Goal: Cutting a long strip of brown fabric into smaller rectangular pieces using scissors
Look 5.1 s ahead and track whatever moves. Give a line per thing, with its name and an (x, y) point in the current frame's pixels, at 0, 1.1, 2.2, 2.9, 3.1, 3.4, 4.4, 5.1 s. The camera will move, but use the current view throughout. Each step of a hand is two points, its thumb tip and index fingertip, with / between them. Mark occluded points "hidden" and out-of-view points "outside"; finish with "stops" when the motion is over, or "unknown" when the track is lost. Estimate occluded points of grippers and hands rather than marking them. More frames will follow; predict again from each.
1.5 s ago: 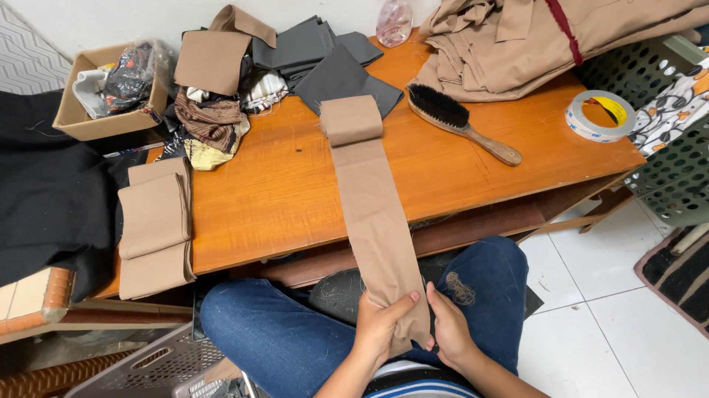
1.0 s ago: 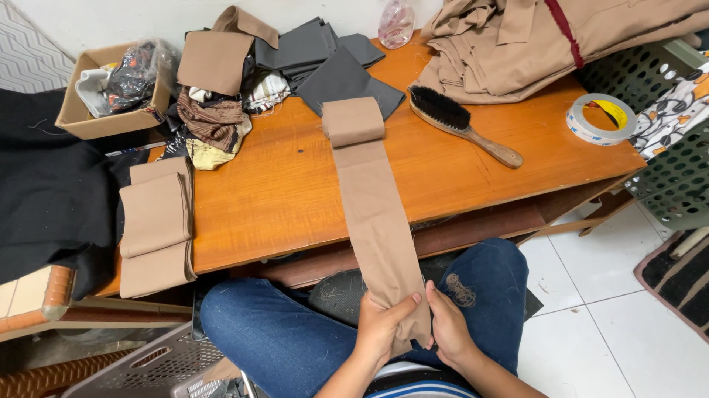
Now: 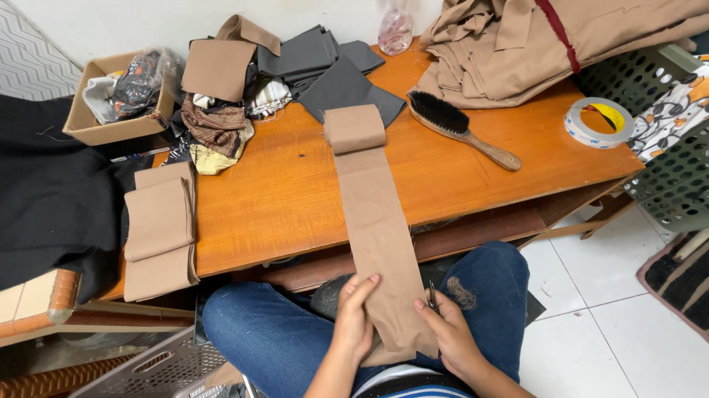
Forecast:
left hand: (379, 278)/(383, 270) (423, 290)/(420, 286) (423, 290)/(416, 281) (418, 286)/(416, 280) (420, 287)/(415, 279) stops
right hand: (416, 301)/(410, 298) (437, 295)/(428, 290) (430, 287)/(409, 286) (431, 287)/(412, 285) (431, 287)/(412, 287) (429, 285)/(411, 286) (424, 283)/(409, 285) (420, 282)/(408, 285)

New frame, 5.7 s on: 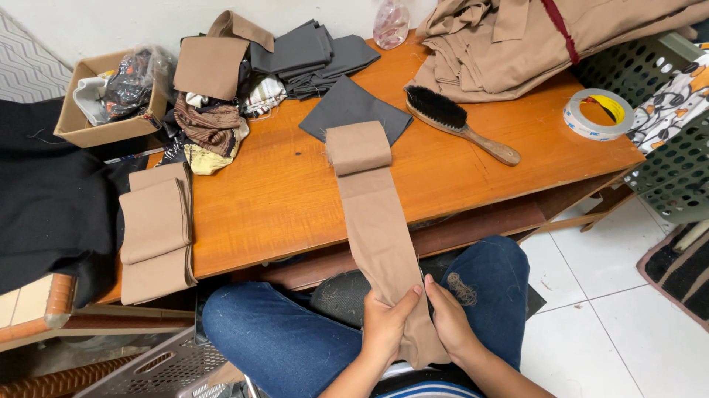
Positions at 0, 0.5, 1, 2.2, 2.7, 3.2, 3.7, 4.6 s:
long brown fabric strip with rolled end: (378, 232) (378, 232) (378, 232) (379, 233) (379, 232) (380, 234) (384, 241) (386, 244)
right hand: (421, 281)/(410, 286) (418, 281)/(410, 286) (416, 275)/(409, 282) (412, 277)/(409, 286) (411, 276)/(410, 286) (411, 279)/(412, 291) (426, 300)/(433, 311) (432, 284)/(416, 287)

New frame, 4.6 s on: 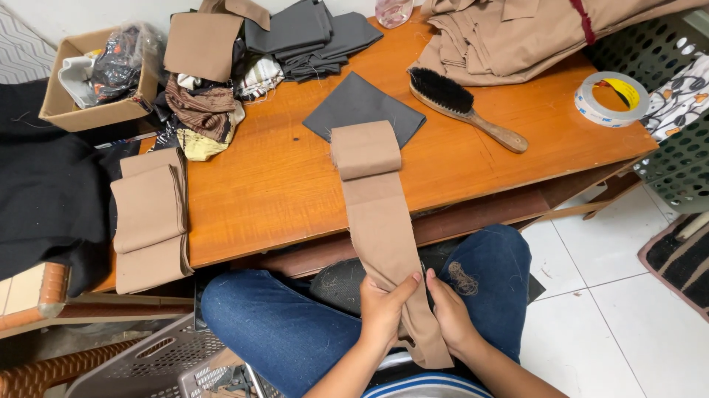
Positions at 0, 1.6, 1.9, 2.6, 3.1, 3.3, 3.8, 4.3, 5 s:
long brown fabric strip with rolled end: (382, 233) (381, 234) (381, 234) (380, 220) (380, 214) (387, 217) (390, 215) (393, 221) (393, 220)
small black thread scissors: hidden hidden hidden hidden (457, 284) (463, 296) (463, 315) (447, 299) hidden
left hand: (418, 275)/(407, 265) (417, 277)/(408, 266) (410, 273)/(411, 265) (403, 282)/(411, 272) (405, 288)/(417, 283) (411, 297)/(417, 288) (429, 278)/(421, 267) (435, 286)/(426, 278) (435, 287)/(428, 279)
right hand: (429, 274)/(413, 276) (427, 269)/(408, 274) (430, 269)/(407, 275) (381, 133)/(372, 97) (428, 289)/(452, 292) (430, 307)/(458, 309) (440, 320)/(457, 324) (454, 287)/(422, 284) (448, 283)/(419, 286)

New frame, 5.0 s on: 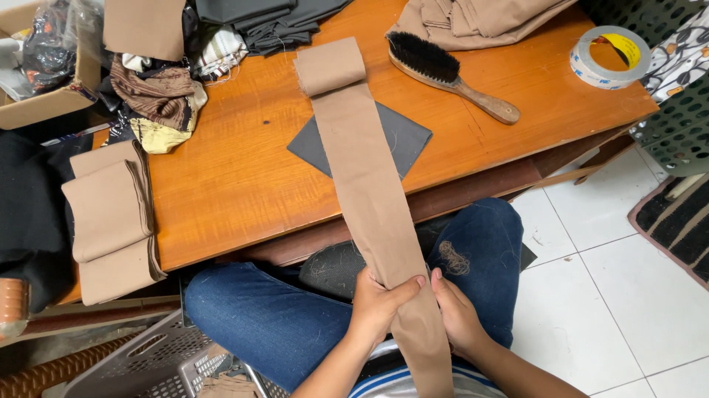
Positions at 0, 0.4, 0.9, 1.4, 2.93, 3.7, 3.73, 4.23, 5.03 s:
long brown fabric strip with rolled end: (374, 208) (374, 209) (374, 208) (375, 210) (454, 173) (423, 147) (423, 148) (393, 157) (355, 170)
small black thread scissors: hidden hidden hidden hidden (517, 165) (503, 172) (501, 169) (470, 214) (431, 271)
folded dark gray fabric piece: (359, 142) (359, 142) (359, 142) (359, 142) (361, 153) (220, 96) (215, 84) (226, 52) (226, 52)
left hand: (422, 278)/(414, 269) (422, 278)/(413, 269) (423, 277)/(413, 266) (422, 280)/(412, 269) (311, 133)/(281, 126) (161, 48)/(142, 33) (157, 34)/(138, 16) (316, 108)/(299, 90) (309, 156)/(314, 171)
right hand: (436, 271)/(407, 274) (435, 270)/(402, 272) (436, 270)/(406, 273) (434, 269)/(404, 271) (490, 168)/(490, 142) (481, 172)/(486, 153) (478, 170)/(484, 154) unknown

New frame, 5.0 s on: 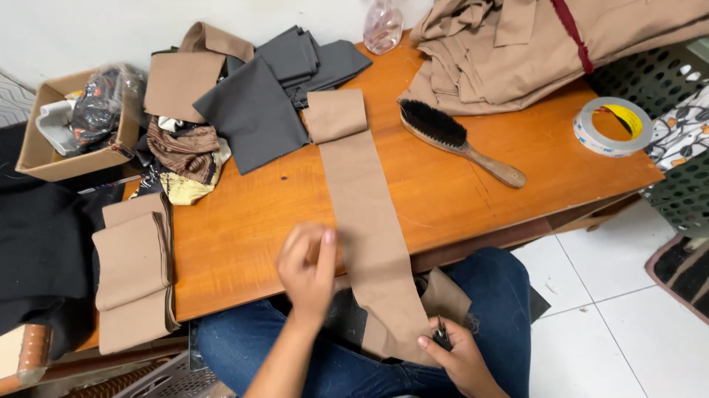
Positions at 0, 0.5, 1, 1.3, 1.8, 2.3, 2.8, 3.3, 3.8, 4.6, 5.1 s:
long brown fabric strip with rolled end: (368, 227) (379, 247) (368, 262) (353, 280) (332, 277) (332, 273) (367, 281) (370, 271) stops
small black thread scissors: (442, 334) (449, 350) (476, 365) (511, 342) (453, 319) (591, 295) (453, 385) outside hidden hidden hidden
clump of loose brown threads: (468, 334) (468, 334) (468, 334) (469, 336) (502, 318) (536, 300) (573, 280) stops
left hand: (327, 232)/(331, 244) (409, 339)/(381, 344) (386, 348)/(389, 316) (351, 371)/(377, 320) (349, 385)/(359, 321) (356, 378)/(363, 322) (421, 395)/(414, 356) (421, 377)/(402, 355) stops
right hand: (420, 337)/(426, 342) (425, 359)/(427, 353) (461, 364)/(452, 373) (512, 323)/(477, 330) (466, 327)/(452, 320) (576, 277)/(586, 302) (453, 362)/(443, 391) (447, 366)/(419, 390) (444, 363)/(410, 383) (444, 362)/outside (443, 364)/outside

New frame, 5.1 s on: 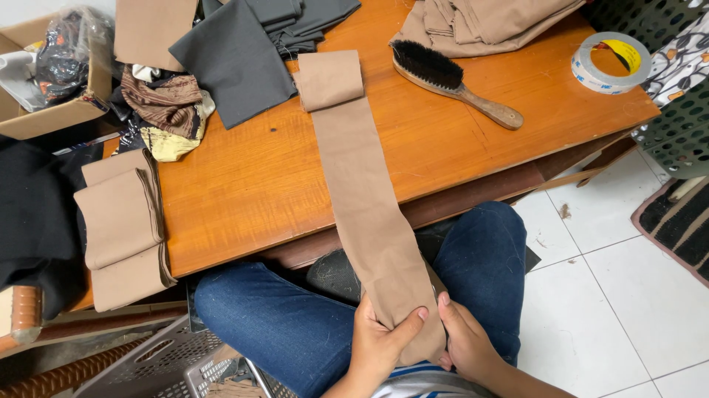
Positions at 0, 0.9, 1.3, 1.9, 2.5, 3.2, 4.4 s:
right hand: (441, 295)/(431, 343) (442, 293)/(421, 330) (441, 292)/(419, 328) (443, 290)/(422, 322) (443, 287)/(416, 317) (443, 284)/(414, 284) (445, 284)/(417, 284)

